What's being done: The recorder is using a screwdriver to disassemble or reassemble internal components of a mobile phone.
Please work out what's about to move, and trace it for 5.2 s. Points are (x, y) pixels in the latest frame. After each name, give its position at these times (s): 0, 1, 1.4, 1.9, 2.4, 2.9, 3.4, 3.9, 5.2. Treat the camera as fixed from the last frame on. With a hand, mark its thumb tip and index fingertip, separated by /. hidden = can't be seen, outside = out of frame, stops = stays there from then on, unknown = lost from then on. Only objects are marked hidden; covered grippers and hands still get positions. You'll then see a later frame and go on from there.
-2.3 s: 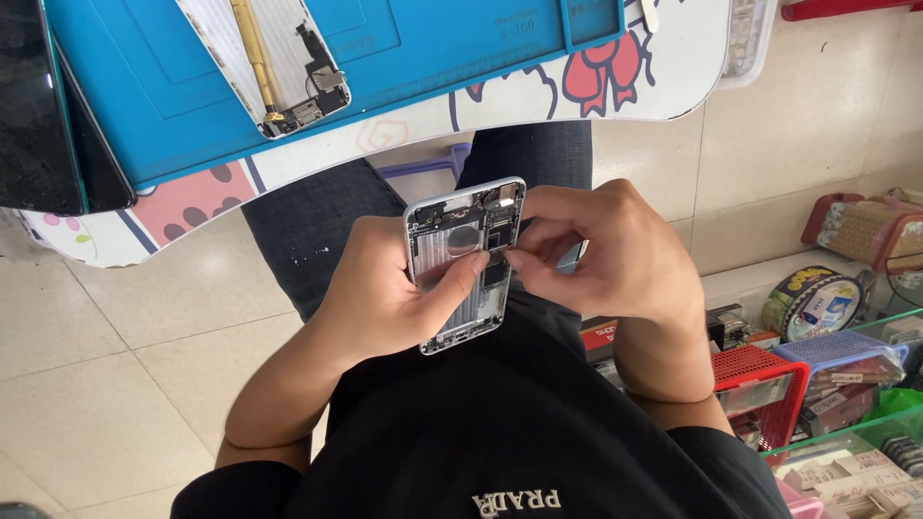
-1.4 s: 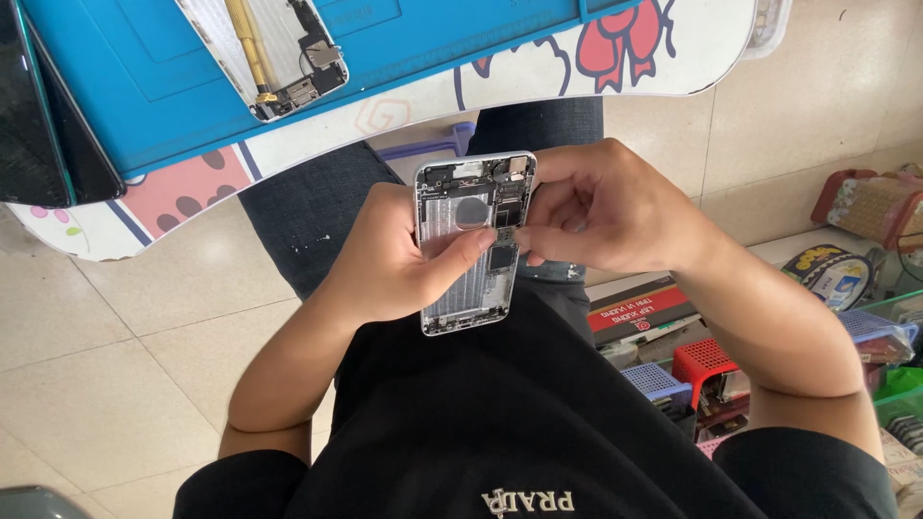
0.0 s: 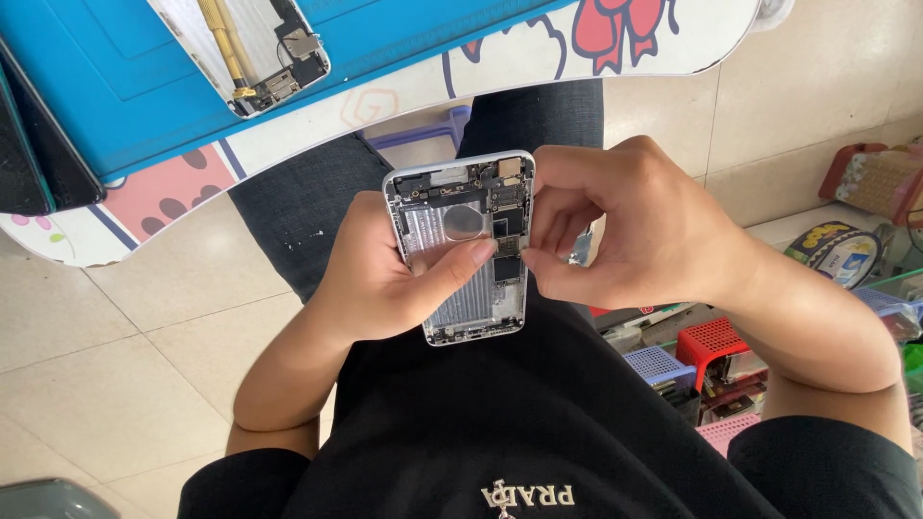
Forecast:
silver phone housing with ribbed interior: (464, 248) (540, 235) (585, 296) (594, 309) (586, 334) (588, 429) (584, 439) (564, 400) (522, 306)
small silver SIM tray: hidden hidden hidden hidden (652, 353) (635, 426) (641, 432) (649, 395) (595, 88)
black L-shaped logic board: (506, 238) (587, 228) (632, 296) (639, 319) (635, 336) (630, 427) (623, 428) (604, 385) (554, 275)
left hand: (485, 251)/(493, 234) (561, 237)/(569, 224) (614, 289)/(605, 289) (621, 316)/(617, 311) (607, 331)/(629, 328) (605, 433)/(617, 408) (599, 436)/(609, 408) (582, 394)/(592, 367) (530, 306)/(541, 272)
right hand: (535, 263)/(527, 228) (613, 246)/(605, 215) (647, 321)/(652, 306) (636, 339)/(645, 324) (647, 363)/(653, 347) (640, 428)/(646, 417) (650, 429)/(642, 421) (670, 402)/(664, 391) (628, 275)/(601, 261)

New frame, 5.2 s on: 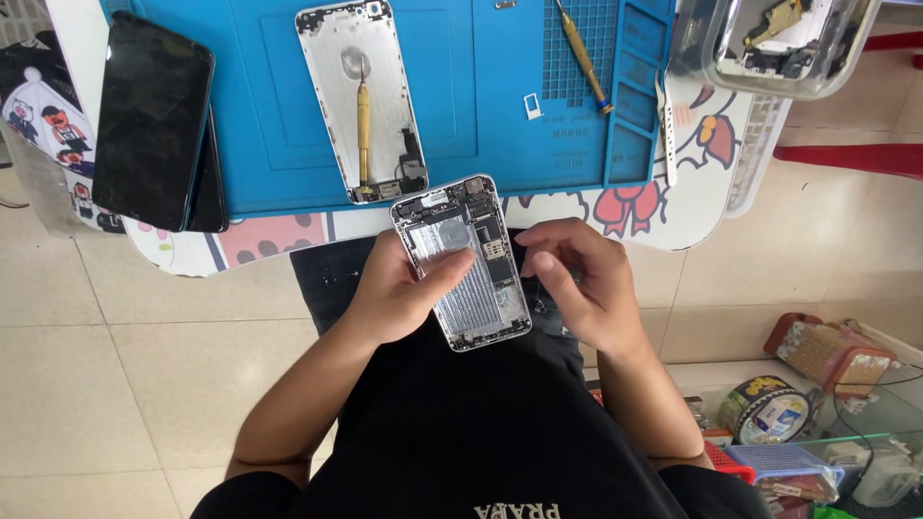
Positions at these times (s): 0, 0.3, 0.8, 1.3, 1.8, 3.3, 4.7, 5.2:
silver phone housing with ribbed interior: (463, 262) (461, 279) (462, 325) (469, 269) (462, 264) (469, 324) (477, 337) (481, 316)
black L-shaped logic board: (490, 241) (483, 245) (457, 294) (457, 265) (457, 268) (461, 286) (487, 328) (483, 297)
left hand: (469, 261)/(481, 239) (470, 291)/(468, 239) (478, 391)/(471, 276) (520, 296)/(456, 262) (518, 293)/(448, 247) (486, 377)/(489, 259) (506, 370)/(508, 335) (512, 370)/(513, 282)
right hand: (544, 253)/(527, 242) (490, 325)/(523, 274) (507, 343)/(505, 301) (483, 296)/(496, 236) (506, 241)/(512, 237) (487, 315)/(487, 289) (499, 319)/(504, 304) (484, 318)/(494, 288)

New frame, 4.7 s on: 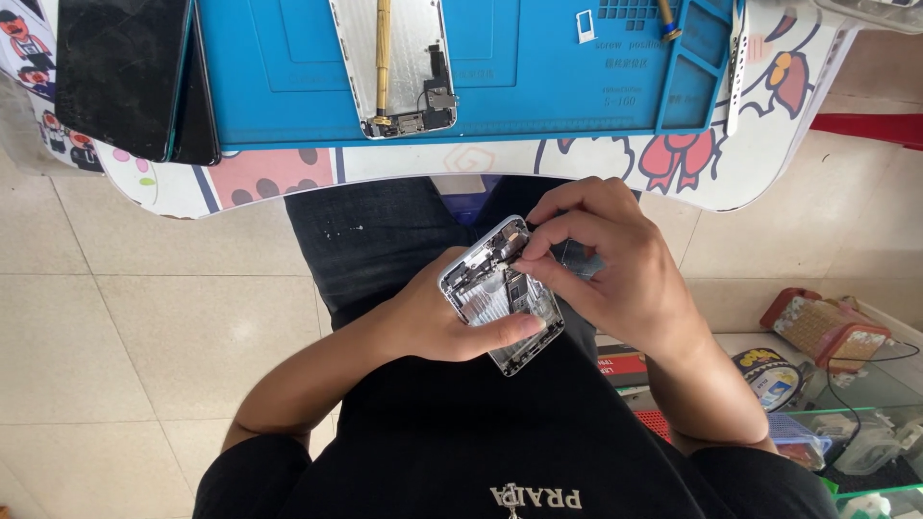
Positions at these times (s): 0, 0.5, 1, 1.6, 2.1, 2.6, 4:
silver phone housing with ribbed interior: (500, 294) (507, 270) (507, 261) (508, 262) (507, 265) (507, 263) (504, 245)
black L-shaped logic board: (515, 284) (512, 249) (517, 243) (534, 250) (536, 245) (527, 253) (517, 226)
left hand: (534, 330)/(534, 293) (543, 330)/(545, 234) (551, 314)/(541, 222) (546, 309)/(535, 213) (543, 315)/(539, 217) (539, 308)/(538, 212) (543, 305)/(527, 193)
right hand: (527, 275)/(536, 258) (511, 273)/(527, 238) (511, 260)/(532, 234) (513, 251)/(539, 231) (516, 248)/(544, 229) (513, 275)/(547, 229) (532, 250)/(577, 204)

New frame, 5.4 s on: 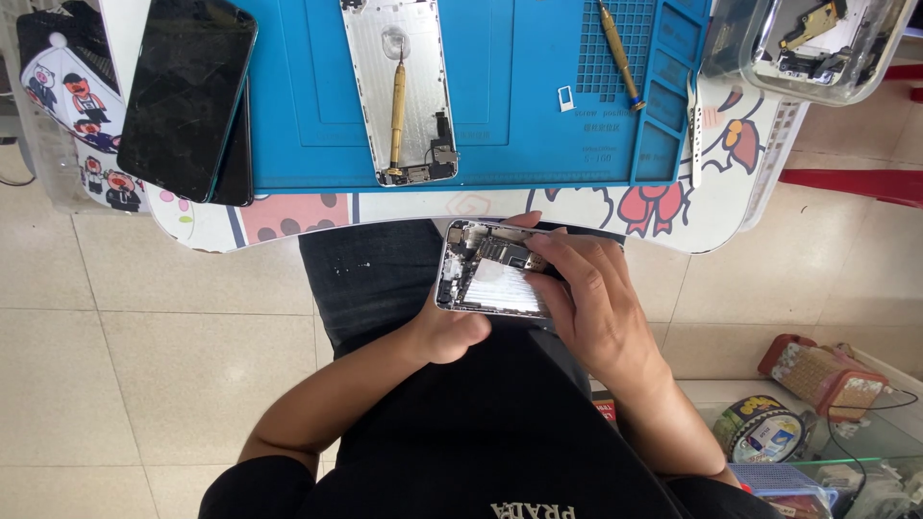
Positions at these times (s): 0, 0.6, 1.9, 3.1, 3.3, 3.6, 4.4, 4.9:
silver phone housing with ribbed interior: (508, 271) (510, 281) (504, 281) (502, 286) (502, 287) (499, 283) (509, 279) (530, 283)
black L-shaped logic board: (516, 255) (515, 251) (503, 253) (499, 256) (497, 255) (502, 253) (603, 98) hidden
left hand: (493, 313)/(523, 223) (456, 260)/(490, 211) (461, 278)/(485, 225) (454, 286)/(488, 231) (456, 281)/(485, 231) (454, 275)/(483, 227) (437, 241)/(485, 216) (458, 234)/(508, 214)
right hand: (531, 278)/(549, 236) (536, 262)/(551, 234) (526, 273)/(532, 246) (515, 268)/(527, 237) (515, 270)/(524, 238) (521, 271)/(530, 241) (615, 120)/(633, 91) unknown

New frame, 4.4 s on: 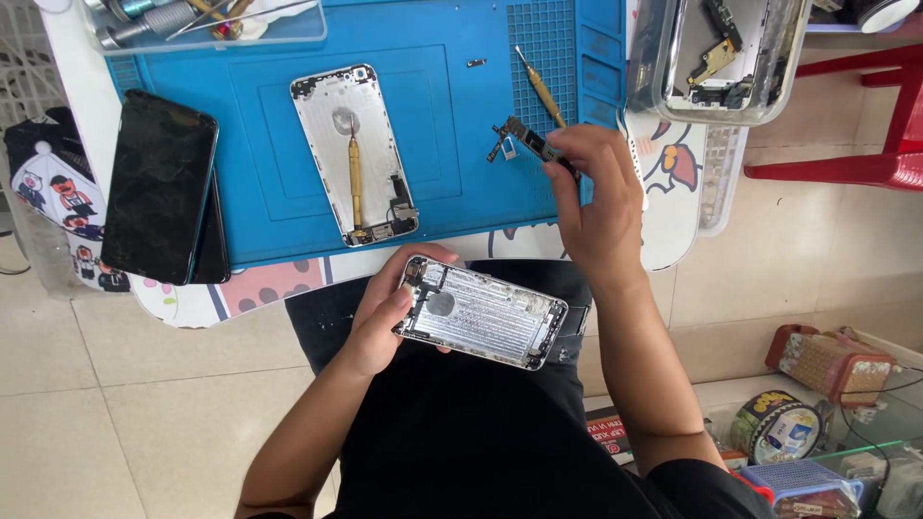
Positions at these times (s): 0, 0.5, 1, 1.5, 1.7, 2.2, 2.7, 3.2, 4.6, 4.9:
silver phone housing with ribbed interior: (479, 313) (497, 314) (503, 306) (508, 302) (503, 308) (475, 293) (472, 201) (467, 186) stops
left hand: (405, 289)/(450, 258) (422, 281)/(470, 254) (431, 275)/(474, 250) (440, 275)/(479, 254) (436, 278)/(477, 256) (415, 259)/(459, 233) (347, 231)/(339, 212) (385, 237)/(381, 227) (489, 237)/(500, 227) (504, 253)/(519, 244)

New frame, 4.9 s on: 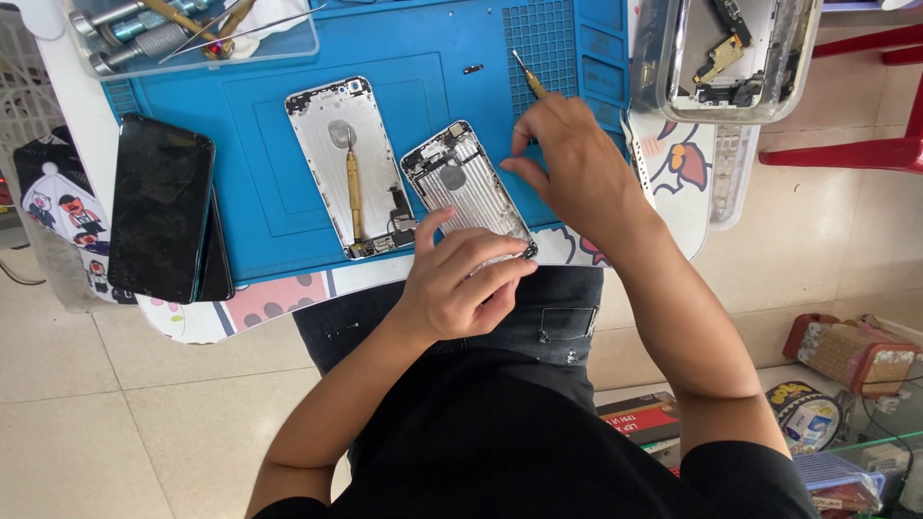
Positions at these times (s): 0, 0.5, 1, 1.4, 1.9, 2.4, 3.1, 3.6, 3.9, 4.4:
silver phone housing with ribbed interior: (467, 196) (467, 196) (467, 196) (467, 196) (470, 223) (490, 242) (489, 256) (503, 247) (497, 231) (495, 220)
left hand: (508, 271)/(523, 264) (493, 291)/(507, 285) (473, 312)/(480, 303) (478, 312)/(482, 297) (478, 322)/(474, 295) (489, 311)/(485, 298) (476, 335)/(477, 334) (489, 312)/(463, 241) (498, 321)/(491, 278) (504, 312)/(497, 277)
right hand: (506, 167)/(523, 141) outside/(563, 10) unknown

